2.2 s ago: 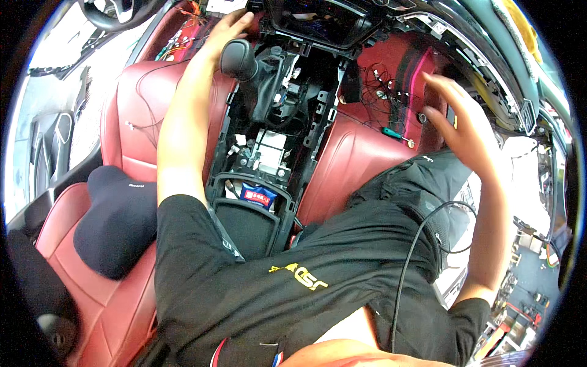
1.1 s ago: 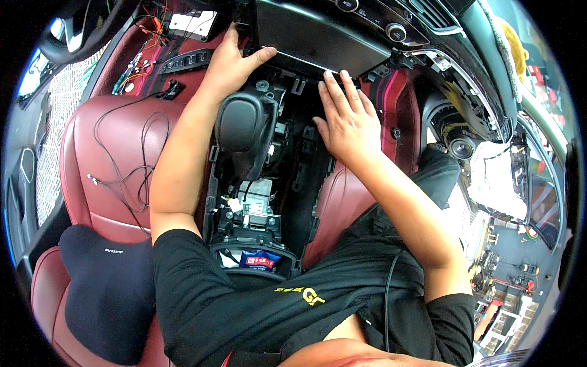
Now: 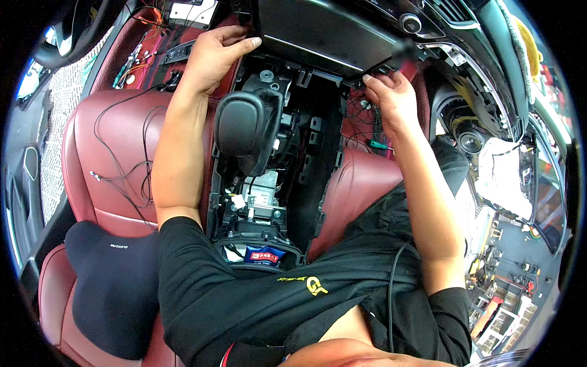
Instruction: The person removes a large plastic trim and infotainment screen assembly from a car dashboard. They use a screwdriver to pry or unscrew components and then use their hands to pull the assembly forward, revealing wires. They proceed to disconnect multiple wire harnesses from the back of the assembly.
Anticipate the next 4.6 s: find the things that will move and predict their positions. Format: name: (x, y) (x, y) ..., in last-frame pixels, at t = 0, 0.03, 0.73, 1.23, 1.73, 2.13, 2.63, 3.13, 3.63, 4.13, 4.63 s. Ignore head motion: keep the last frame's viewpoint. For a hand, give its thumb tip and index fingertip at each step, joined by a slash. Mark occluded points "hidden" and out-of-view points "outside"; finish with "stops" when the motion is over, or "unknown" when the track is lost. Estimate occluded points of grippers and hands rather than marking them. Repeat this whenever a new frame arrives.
black console storage box with lid: (321, 35) (319, 35) (327, 33) (323, 34) (316, 35) (316, 40) (317, 44) (322, 49) (317, 37) stops
left hand: (260, 41)/(251, 28) (259, 41)/(251, 28) (262, 38)/(257, 29) (258, 41)/(255, 29) (249, 40)/(249, 29) (254, 52)/(253, 27) (253, 56)/(240, 27) (262, 54)/(239, 24) (261, 55)/(254, 29) (260, 56)/(253, 30) (257, 44)/(253, 31)
right hand: (366, 77)/(372, 69) (366, 76)/(372, 68) (365, 72)/(356, 80) (360, 80)/(357, 79) (353, 81)/(354, 85) (356, 74)/(348, 73) (356, 71)/(349, 69) (359, 68)/(348, 68) (356, 73)/(351, 69) (361, 68)/(347, 67) (361, 72)/(352, 67)

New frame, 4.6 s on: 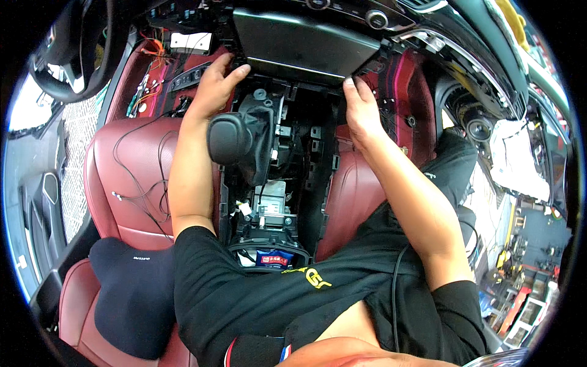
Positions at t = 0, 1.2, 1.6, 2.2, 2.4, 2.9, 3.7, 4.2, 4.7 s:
black console storage box with lid: (303, 48) (308, 51) (303, 55) (299, 45) (301, 48) (297, 45) (297, 59) (306, 59) (305, 55)
left hand: (248, 67)/(244, 54) (253, 65)/(251, 62) (244, 59)/(245, 55) (254, 72)/(248, 62) (256, 74)/(251, 61) (256, 74)/(250, 60) (252, 69)/(245, 52) (260, 66)/(252, 47) (254, 70)/(238, 61)
right hand: (348, 77)/(341, 73) (332, 78)/(342, 74) (319, 75)/(344, 86) (323, 71)/(338, 79) (321, 72)/(342, 78) (324, 71)/(337, 71) (325, 66)/(344, 78) (329, 70)/(340, 72) (326, 70)/(346, 80)

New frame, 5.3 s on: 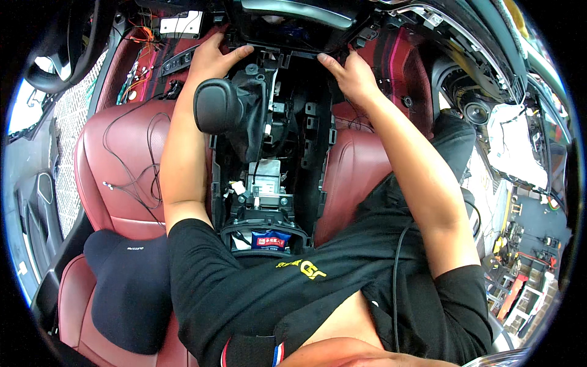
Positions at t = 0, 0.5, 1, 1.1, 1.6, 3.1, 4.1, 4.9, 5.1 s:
left hand: (249, 49)/(232, 36) (254, 49)/(233, 43) (254, 45)/(236, 39) (253, 43)/(238, 39) (240, 27)/(240, 32) (244, 39)/(228, 37) (174, 113)/(163, 104) (339, 132)/(330, 124) (352, 133)/(347, 121)
right hand: (319, 57)/(342, 58) (322, 59)/(345, 63) (323, 58)/(341, 57) (325, 58)/(340, 56) (353, 40)/(350, 63) (341, 45)/(348, 58) (496, 92)/(488, 84) (463, 197)/(464, 196) (462, 198)/(463, 199)

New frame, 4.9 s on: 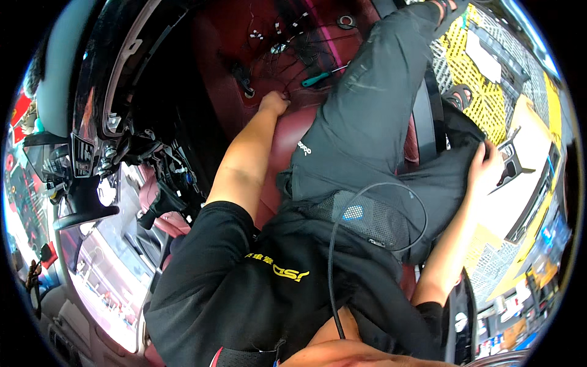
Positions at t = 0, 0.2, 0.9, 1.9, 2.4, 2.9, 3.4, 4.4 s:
green-handled screwdriver: (323, 76) (323, 76) (299, 72) outside outside outside outside outside
left hand: (291, 102)/(284, 95) (302, 97)/(294, 86) (288, 96)/(284, 90) unknown
right hand: (484, 143)/(488, 140) (485, 143)/(490, 142) (467, 123)/(468, 115) outside outside outside outside outside

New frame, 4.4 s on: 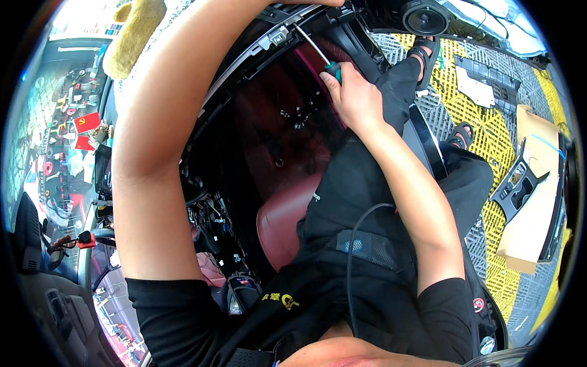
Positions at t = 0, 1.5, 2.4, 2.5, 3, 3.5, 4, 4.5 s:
green-handled screwdriver: (327, 62) (317, 45) (410, 109) (414, 115) (433, 151) (432, 150) (423, 147) (424, 147)
silver-edged side air vent: (280, 14) outside outside outside outside outside outside outside
right hand: (323, 76)/(340, 75) (317, 52)/(332, 42) (408, 119)/(409, 125) (414, 124)/(415, 131) (431, 146)/(426, 155) (431, 145)/(424, 151) (420, 147)/(416, 156) (423, 148)/(420, 156)

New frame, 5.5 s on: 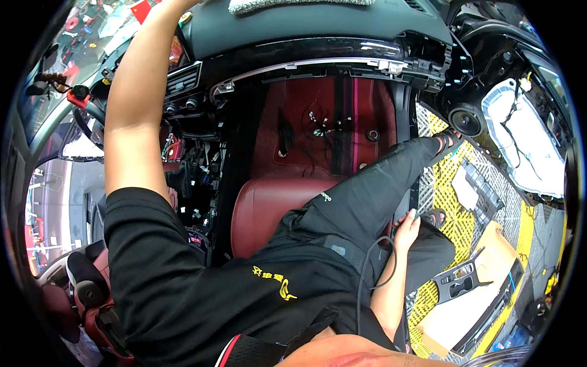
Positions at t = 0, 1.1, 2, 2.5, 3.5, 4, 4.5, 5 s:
green-handled screwdriver: (415, 215) (325, 135) (325, 135) (325, 135) (325, 135) hidden hidden hidden
long glossy black dashboard trim with center vents: (257, 55) (257, 55) (258, 51) (255, 57) (250, 63) (263, 60) (274, 53) (267, 52)
left hand: outside (320, 88)/(323, 76) (343, 44)/(356, 48) (345, 46)/(357, 57) (238, 116)/(249, 112) (184, 115)/(196, 113) (178, 91)/(198, 84) (180, 87)/(203, 83)
right hand: (413, 210)/(405, 216) (369, 119)/(378, 107) (397, 50)/(401, 51) (398, 53)/(403, 50) (348, 61)/(357, 41) (234, 82)/(251, 78) (219, 68)/(241, 65) (222, 69)/(237, 69)

